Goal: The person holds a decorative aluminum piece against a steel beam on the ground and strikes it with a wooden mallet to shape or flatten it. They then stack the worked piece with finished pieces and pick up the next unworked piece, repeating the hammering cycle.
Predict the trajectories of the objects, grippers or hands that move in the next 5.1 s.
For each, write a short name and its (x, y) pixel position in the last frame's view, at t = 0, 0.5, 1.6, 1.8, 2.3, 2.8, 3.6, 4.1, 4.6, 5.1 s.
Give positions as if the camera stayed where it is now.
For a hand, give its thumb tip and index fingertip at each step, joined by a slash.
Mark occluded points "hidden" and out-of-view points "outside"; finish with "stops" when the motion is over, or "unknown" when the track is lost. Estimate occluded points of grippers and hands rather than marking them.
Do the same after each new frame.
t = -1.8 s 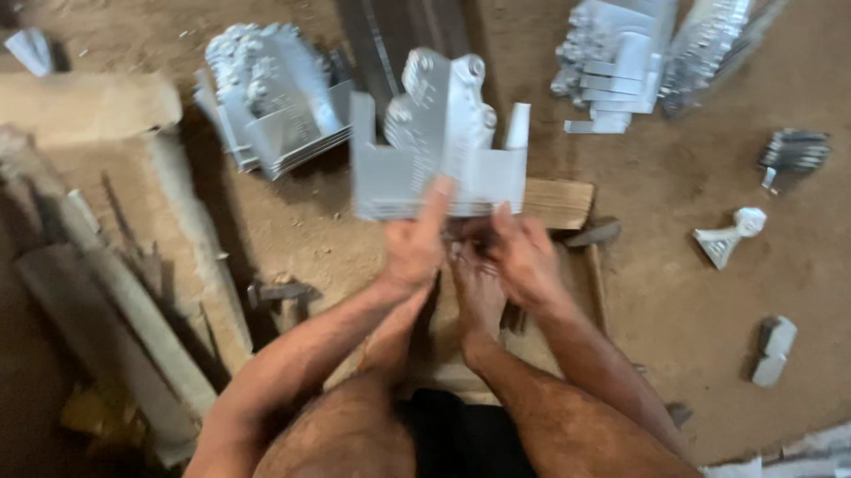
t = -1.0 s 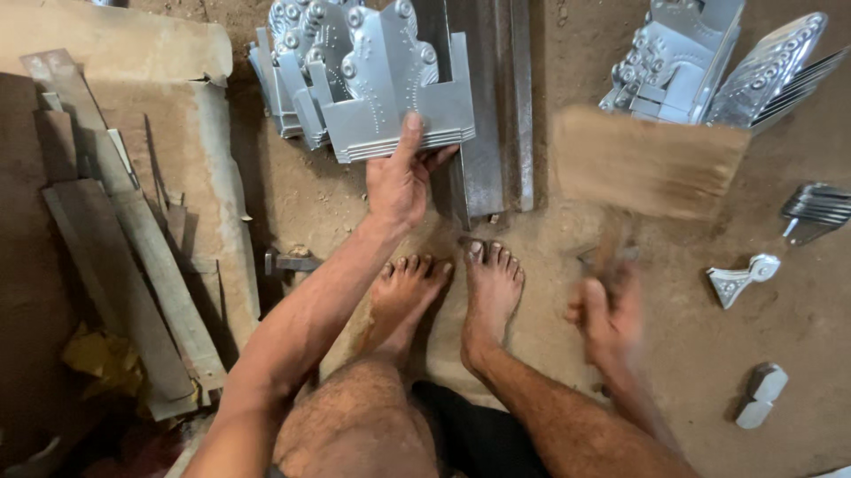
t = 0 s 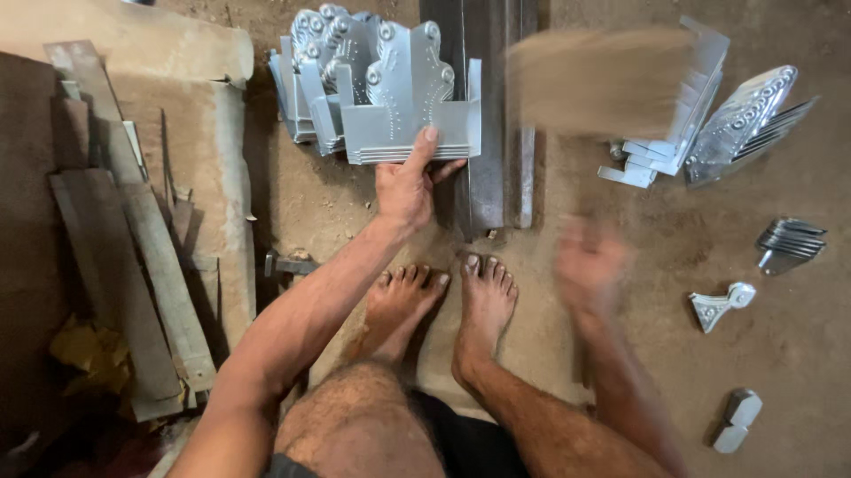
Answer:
wooden mallet: (598, 93) (787, 212) (688, 151) (624, 166) (560, 129) (595, 137) (619, 169) (588, 247) stops
stack of embossed aluminum pieces: (411, 104) (411, 104) (421, 96) (467, 159) (424, 172) (423, 172) (422, 170) (339, 92) stops
stack of embossed aluminum pieces: (685, 117) (685, 117) (685, 117) (685, 117) (685, 117) (685, 117) (685, 117) (685, 117) (673, 109) (716, 121)
left hand: (429, 136)/(432, 126) (429, 135)/(429, 123) (432, 130)/(411, 106) (431, 169)/(435, 128) (426, 148)/(464, 114) (423, 151)/(460, 115) (421, 153)/(451, 117) (357, 135)/(340, 112) (385, 171)/(392, 197) (574, 180)/(581, 116)
right hand: (579, 226)/(573, 226) (660, 266)/(627, 243) (595, 254)/(582, 258) (592, 265)/(572, 271) (565, 251)/(550, 262) (600, 273)/(584, 265) (563, 275)/(554, 290) (670, 178)/(688, 176) (637, 108)/(697, 96) (635, 138)/(677, 138)

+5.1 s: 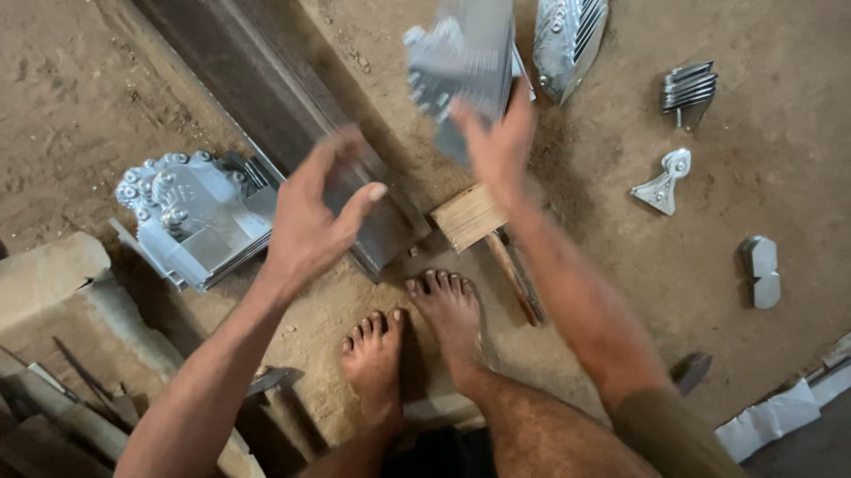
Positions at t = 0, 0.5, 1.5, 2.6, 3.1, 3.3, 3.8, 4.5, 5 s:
wooden mallet: (476, 223) (476, 223) (476, 223) (488, 203) (387, 148) (400, 132) (483, 24) (409, 145) (524, 60)
stack of embossed aluminum pieces: (463, 73) (420, 222) (327, 215) (237, 219) (239, 218) (240, 218) (238, 219) (241, 213) (228, 208)
left hand: (383, 197)/(351, 141) (389, 234)/(385, 137) (352, 239)/(360, 229) (274, 228)/(280, 210) (278, 227)/(283, 212) (277, 227)/(284, 210) (275, 226)/(278, 211) (278, 225)/(281, 209) (260, 224)/(247, 205)
right hand: (448, 107)/(489, 81) (425, 259)/(426, 240) (399, 242)/(380, 254) (513, 280)/(522, 258) (442, 235)/(425, 245) (473, 237)/(467, 236) (518, 205)/(502, 203) (482, 246)/(484, 246) (500, 214)/(494, 223)

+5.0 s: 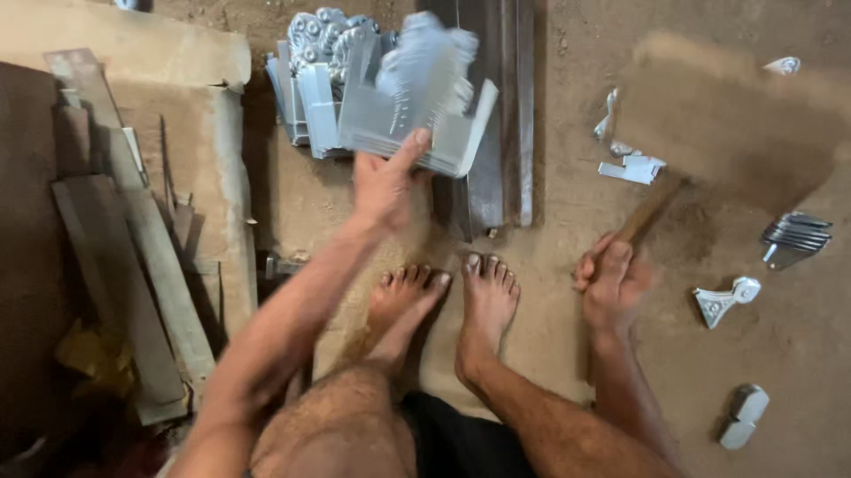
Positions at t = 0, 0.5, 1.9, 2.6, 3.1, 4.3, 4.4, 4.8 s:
wooden mallet: (731, 130) (568, 137) (758, 228) (608, 245) stops
stack of embossed aluminum pieces: (416, 101) (429, 177) (423, 174) (345, 94) (341, 87) stops
stack of embossed aluminum pieces: (628, 153) (628, 153) (628, 153) (628, 153) (643, 128) (568, 168) (569, 174) (419, 125)
left hand: (424, 132)/(411, 108) (431, 156)/(456, 120) (427, 152)/(454, 117) (344, 132)/(330, 112) (389, 187)/(402, 201) (513, 304)/(519, 266) (524, 286)/(528, 243) (425, 163)/(430, 158)
right hand: (615, 246)/(596, 250) (564, 243)/(540, 259) (576, 273)/(567, 275) (651, 159)/(683, 145) (629, 119)/(662, 110) (551, 209)/(555, 199) (557, 213)/(556, 202) (532, 254)/(534, 249)

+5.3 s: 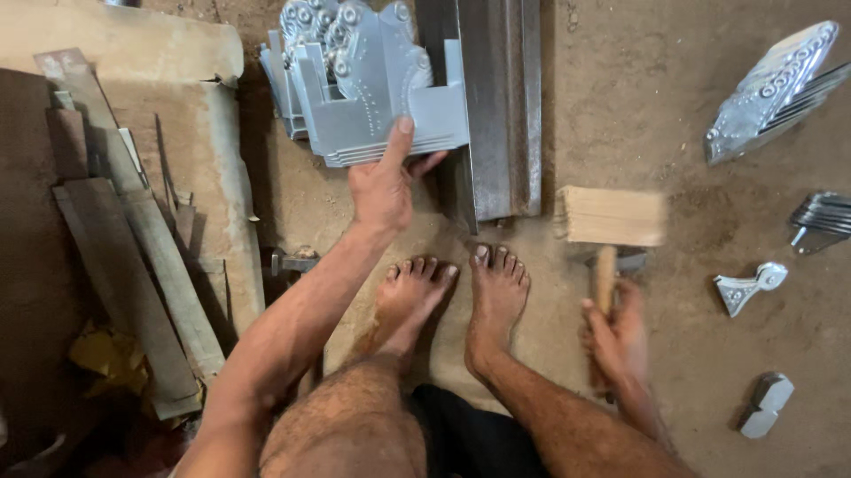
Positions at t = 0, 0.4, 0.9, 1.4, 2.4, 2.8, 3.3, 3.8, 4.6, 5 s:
wooden mallet: (609, 226) (567, 116) (819, 320) (750, 124) (689, 135) (584, 127) (784, 272) (612, 117) (791, 246) (702, 180)
stack of embossed aluminum pieces: (386, 96) (414, 104) (413, 106) (411, 104) (441, 102) (447, 165) (421, 166) stops
left hand: (406, 125)/(409, 112) (425, 135)/(431, 121) (424, 136)/(430, 122) (423, 134)/(427, 120) (431, 144)/(420, 112) (435, 146)/(457, 106) (422, 147)/(456, 108) stops
right hand: (583, 300)/(608, 280) (558, 229)/(532, 230) (717, 284)/(664, 259) (596, 237)/(579, 239) (612, 240)/(596, 252) (584, 226)/(560, 248) (688, 280)/(641, 271) (589, 242)/(575, 253) (610, 249)/(599, 263) (585, 249)/(577, 267)

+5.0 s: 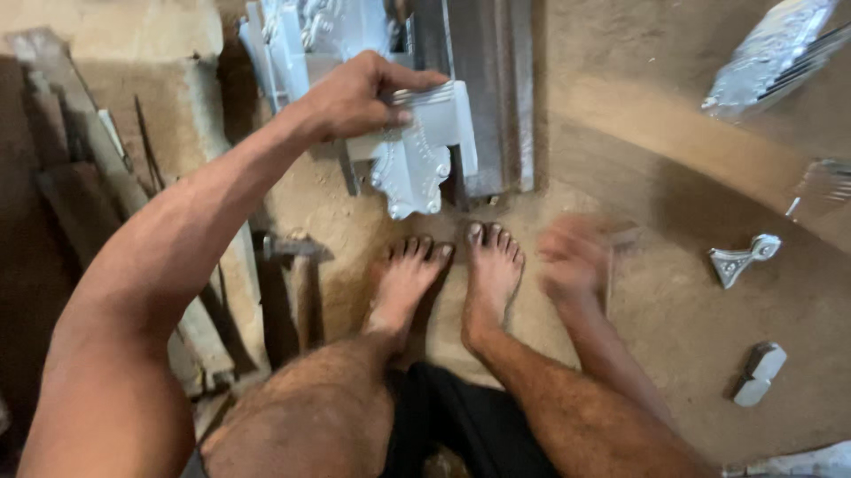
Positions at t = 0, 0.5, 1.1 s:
wooden mallet: (691, 146) (606, 119) (588, 171)
stack of embossed aluminum pieces: (411, 141) (412, 139) (346, 38)
left hand: (407, 121)/(445, 81) (406, 116)/(434, 77) (375, 104)/(377, 101)
right hand: (575, 221)/(568, 239) (574, 219)/(560, 244) (581, 256)/(595, 248)

